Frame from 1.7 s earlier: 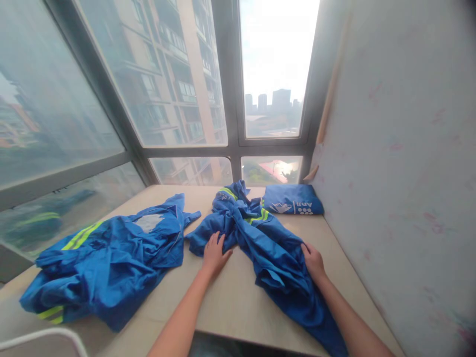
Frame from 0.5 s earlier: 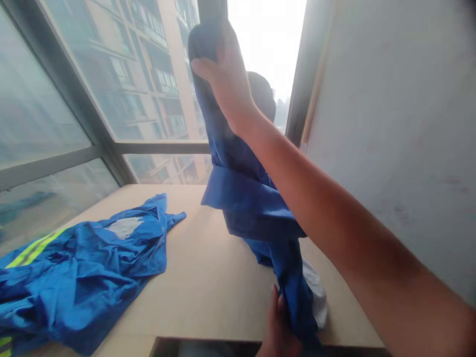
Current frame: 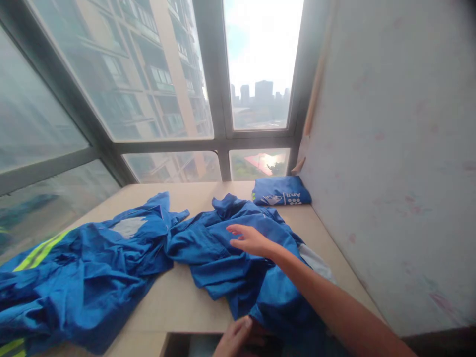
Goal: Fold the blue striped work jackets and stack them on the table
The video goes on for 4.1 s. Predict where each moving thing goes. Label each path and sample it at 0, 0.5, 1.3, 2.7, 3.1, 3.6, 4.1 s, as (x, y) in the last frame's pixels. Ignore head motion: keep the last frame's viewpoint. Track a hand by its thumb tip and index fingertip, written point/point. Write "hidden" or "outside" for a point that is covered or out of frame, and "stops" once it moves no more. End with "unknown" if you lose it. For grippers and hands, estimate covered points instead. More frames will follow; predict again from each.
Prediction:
blue striped work jacket: (249, 263) (258, 260) (260, 253) (246, 250) (242, 246) (245, 254) (249, 258)
left hand: (252, 318)/(258, 321) (208, 260)/(199, 257) (172, 247)/(172, 231) (185, 285)/(185, 283) (208, 274)/(202, 263) (205, 269)/(205, 261) (226, 284)/(230, 266)
right hand: (226, 241)/(222, 234) (289, 239)/(289, 237) (320, 207)/(319, 198) (315, 221)/(315, 221) (295, 235)/(292, 219) (274, 291)/(261, 271) (274, 271)/(266, 269)

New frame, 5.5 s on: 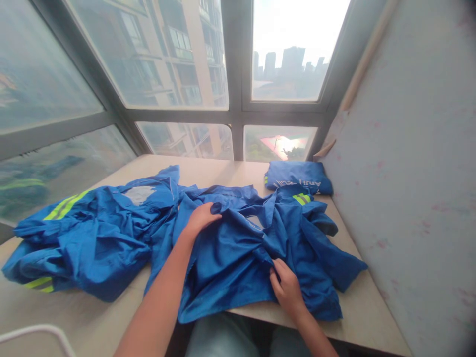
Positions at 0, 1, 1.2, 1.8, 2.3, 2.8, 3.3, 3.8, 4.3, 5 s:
blue striped work jacket: (249, 248) (255, 249) (253, 250) (254, 250) (255, 250) (255, 250) (257, 253) (253, 260) (258, 252) (268, 255)
right hand: (273, 269)/(264, 267) (270, 295)/(257, 281) (263, 288)/(256, 284) (261, 289)/(256, 287) (262, 290)/(256, 290) (261, 290)/(254, 290) (263, 299)/(256, 300) (278, 209)/(276, 207) (298, 193)/(304, 189) (293, 199)/(293, 182)

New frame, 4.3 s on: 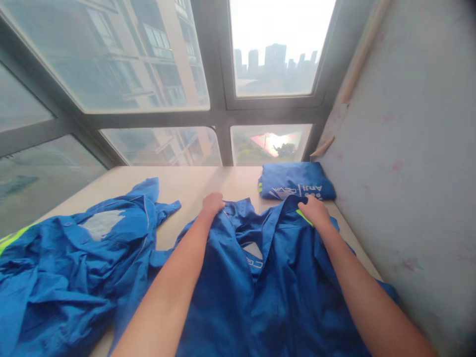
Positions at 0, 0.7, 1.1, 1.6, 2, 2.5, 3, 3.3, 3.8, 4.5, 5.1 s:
blue striped work jacket: (260, 283) (276, 306) (266, 310) (267, 305) (259, 302) (258, 304) (260, 306) (259, 307) (259, 306) (264, 301) (262, 302)
left hand: (227, 201)/(223, 198) (274, 272)/(275, 255) (261, 258)/(264, 248) (259, 242)/(259, 238) (256, 235)/(258, 233) (256, 233)/(255, 234) (256, 235)/(255, 236) (255, 235)/(256, 234) (254, 233)/(254, 232) (236, 213)/(234, 217) (247, 232)/(245, 230)
right hand: (299, 202)/(306, 197) (300, 223)/(298, 198) (297, 246)/(293, 236) (301, 244)/(302, 236) (262, 236)/(256, 231) (265, 236)/(258, 232) (263, 235)/(258, 232) (263, 237)/(257, 233) (262, 240)/(253, 232) (273, 207)/(274, 210) (278, 216)/(277, 205)

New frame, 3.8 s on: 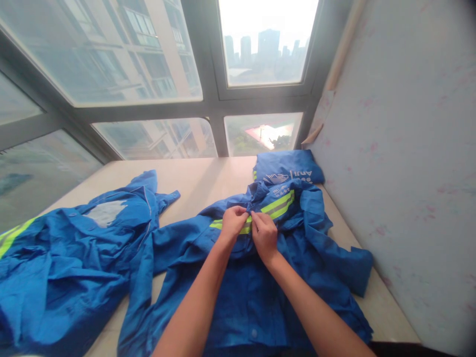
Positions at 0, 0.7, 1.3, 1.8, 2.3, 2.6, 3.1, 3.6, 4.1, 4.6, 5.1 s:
blue striped work jacket: (254, 273) (258, 270) (257, 271) (257, 273) (257, 276) (259, 274) (260, 280) (260, 282) (261, 283) (259, 280) (259, 278)
left hand: (248, 214)/(249, 214) (232, 198)/(230, 202) (242, 214)/(240, 213) (225, 191)/(222, 191) (246, 189)/(238, 196) (250, 196)/(242, 193) (224, 224)/(222, 220) (232, 249)/(232, 242) (223, 240)/(225, 234) (239, 215)/(241, 216) (243, 207)/(243, 213)
right hand: (256, 219)/(247, 213) (265, 191)/(267, 194) (270, 199)/(269, 190) (283, 202)/(283, 196) (276, 234)/(274, 228) (267, 242)/(267, 236) (292, 235)/(290, 232) (303, 240)/(296, 236) (305, 244)/(299, 244) (301, 199)/(293, 198) (280, 211)/(279, 217)

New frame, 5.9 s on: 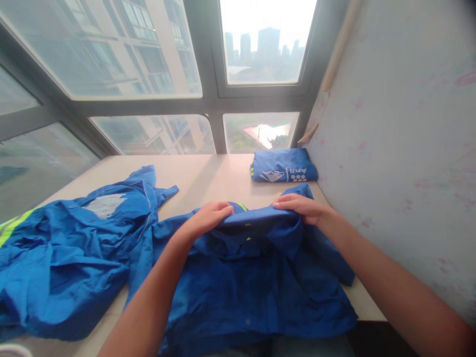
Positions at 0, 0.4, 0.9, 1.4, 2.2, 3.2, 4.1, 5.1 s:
blue striped work jacket: (253, 268) (252, 266) (253, 266) (253, 263) (250, 261) (238, 274) (237, 223) (236, 234)
left hand: (238, 208)/(235, 219) (231, 206)/(231, 209) (230, 203)/(231, 203) (231, 194)/(234, 197) (217, 205)/(223, 202) (187, 189)/(185, 182) (204, 179)/(203, 172) (190, 306)/(186, 284)
right hand: (273, 208)/(274, 213) (284, 201)/(280, 202) (285, 200)/(283, 189) (285, 204)/(277, 191) (287, 188)/(286, 186) (280, 184)/(281, 185) (237, 162)/(233, 157) (320, 296)/(302, 277)

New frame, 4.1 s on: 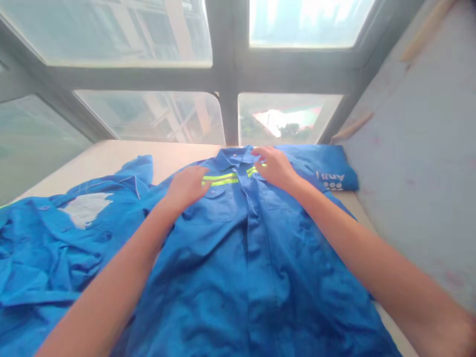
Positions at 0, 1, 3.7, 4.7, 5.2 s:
blue striped work jacket: (253, 248) (252, 265) hidden (255, 248) (253, 248)
left hand: (210, 182)/(209, 172) outside/(182, 332) unknown
right hand: (256, 162)/(250, 154) outside/(346, 345) unknown

